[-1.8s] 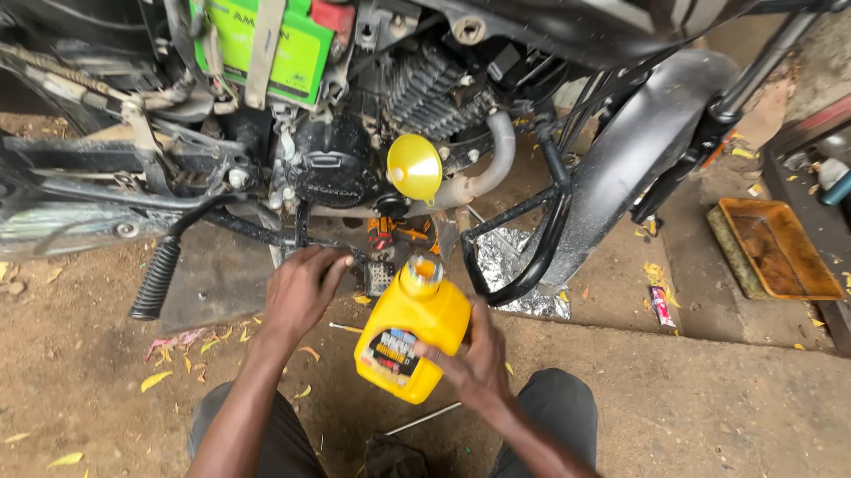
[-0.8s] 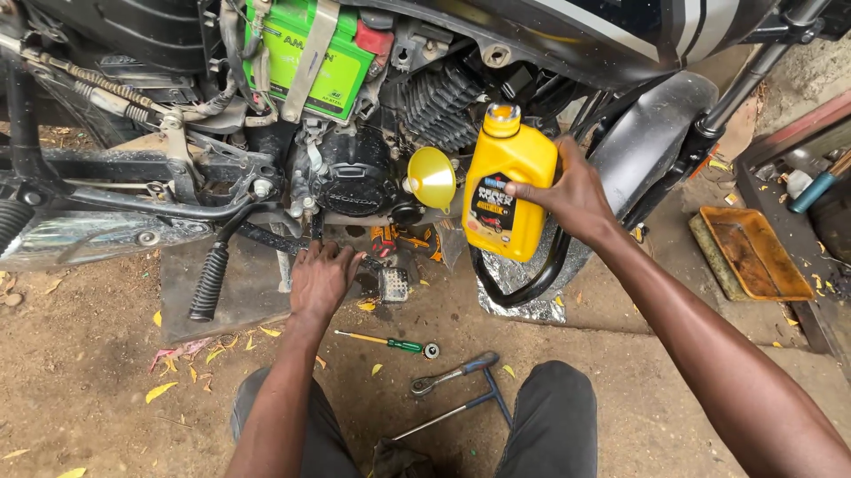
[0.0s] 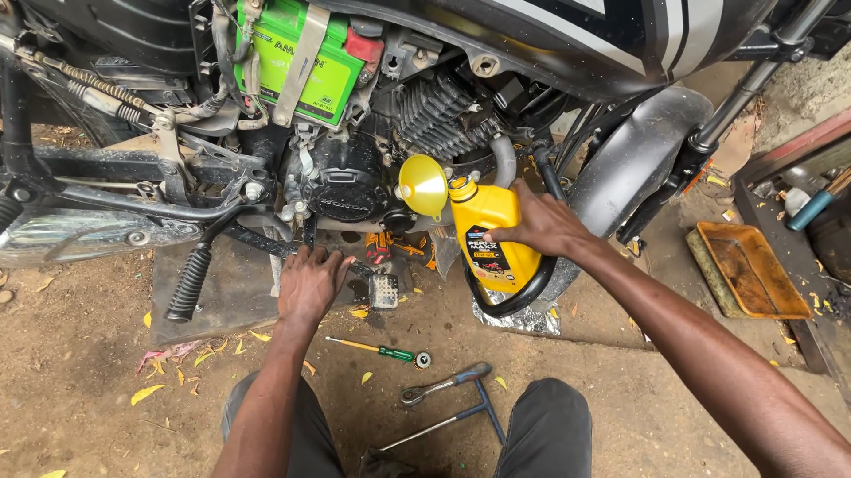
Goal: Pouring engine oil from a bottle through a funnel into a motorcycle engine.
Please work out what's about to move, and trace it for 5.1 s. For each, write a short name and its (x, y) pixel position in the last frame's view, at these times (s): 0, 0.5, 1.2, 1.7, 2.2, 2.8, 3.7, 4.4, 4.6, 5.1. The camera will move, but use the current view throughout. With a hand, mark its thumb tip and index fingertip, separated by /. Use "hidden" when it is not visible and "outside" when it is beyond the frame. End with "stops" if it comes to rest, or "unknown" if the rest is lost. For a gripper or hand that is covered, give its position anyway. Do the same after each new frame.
yellow engine oil bottle: (493, 236) (490, 232) (493, 230) (496, 232) (495, 231) (495, 232) (487, 225) (442, 269) (444, 275) (485, 190)
right hand: (484, 236)/(511, 192) (476, 236)/(504, 184) (479, 235)/(499, 177) (481, 234)/(498, 180) (479, 233)/(497, 179) (480, 234)/(493, 183) (486, 220)/(519, 180) (444, 243)/(484, 225) (440, 255)/(485, 229) (487, 188)/(519, 143)

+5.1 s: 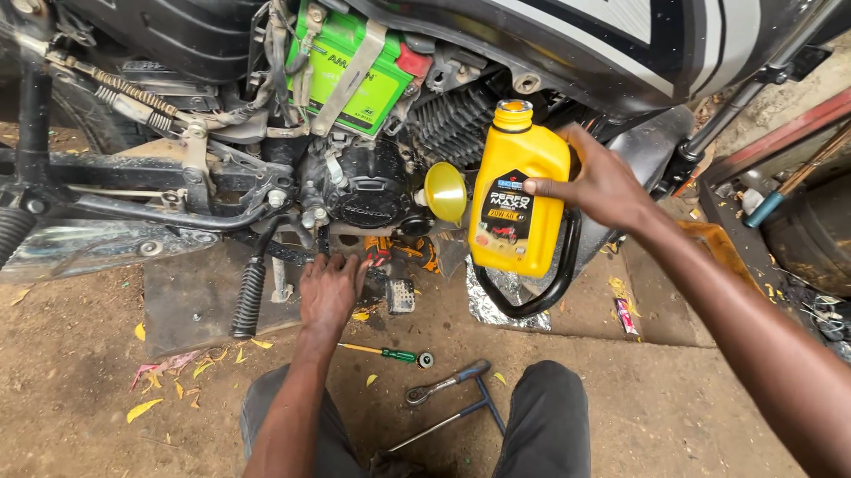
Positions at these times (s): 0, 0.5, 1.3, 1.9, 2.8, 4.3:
yellow engine oil bottle: (520, 193) (510, 219) (479, 285) (489, 275) (502, 270) (524, 257)
right hand: (526, 191)/(551, 149) (519, 205)/(548, 174) (482, 250)/(504, 229) (484, 232)/(506, 217) (487, 226)/(511, 214) (506, 217)/(536, 193)

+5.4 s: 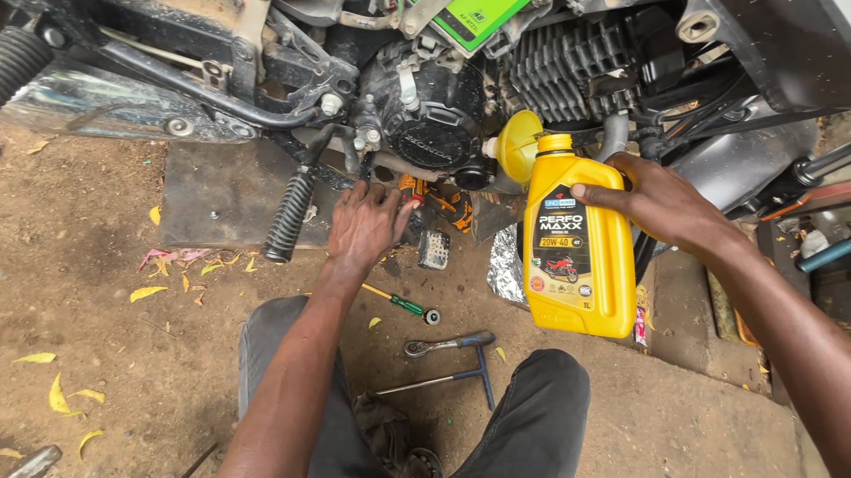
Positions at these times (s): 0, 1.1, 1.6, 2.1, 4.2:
yellow engine oil bottle: (577, 242) (570, 227) (564, 228) (559, 229) (569, 241)
left hand: (414, 204)/(393, 198) (240, 323)/(218, 301) (217, 238)/(204, 211) (199, 235)/(192, 235) unknown
right hand: (578, 194)/(612, 168) (570, 178)/(608, 154) (560, 181)/(597, 162) (557, 181)/(593, 162) (565, 192)/(597, 174)

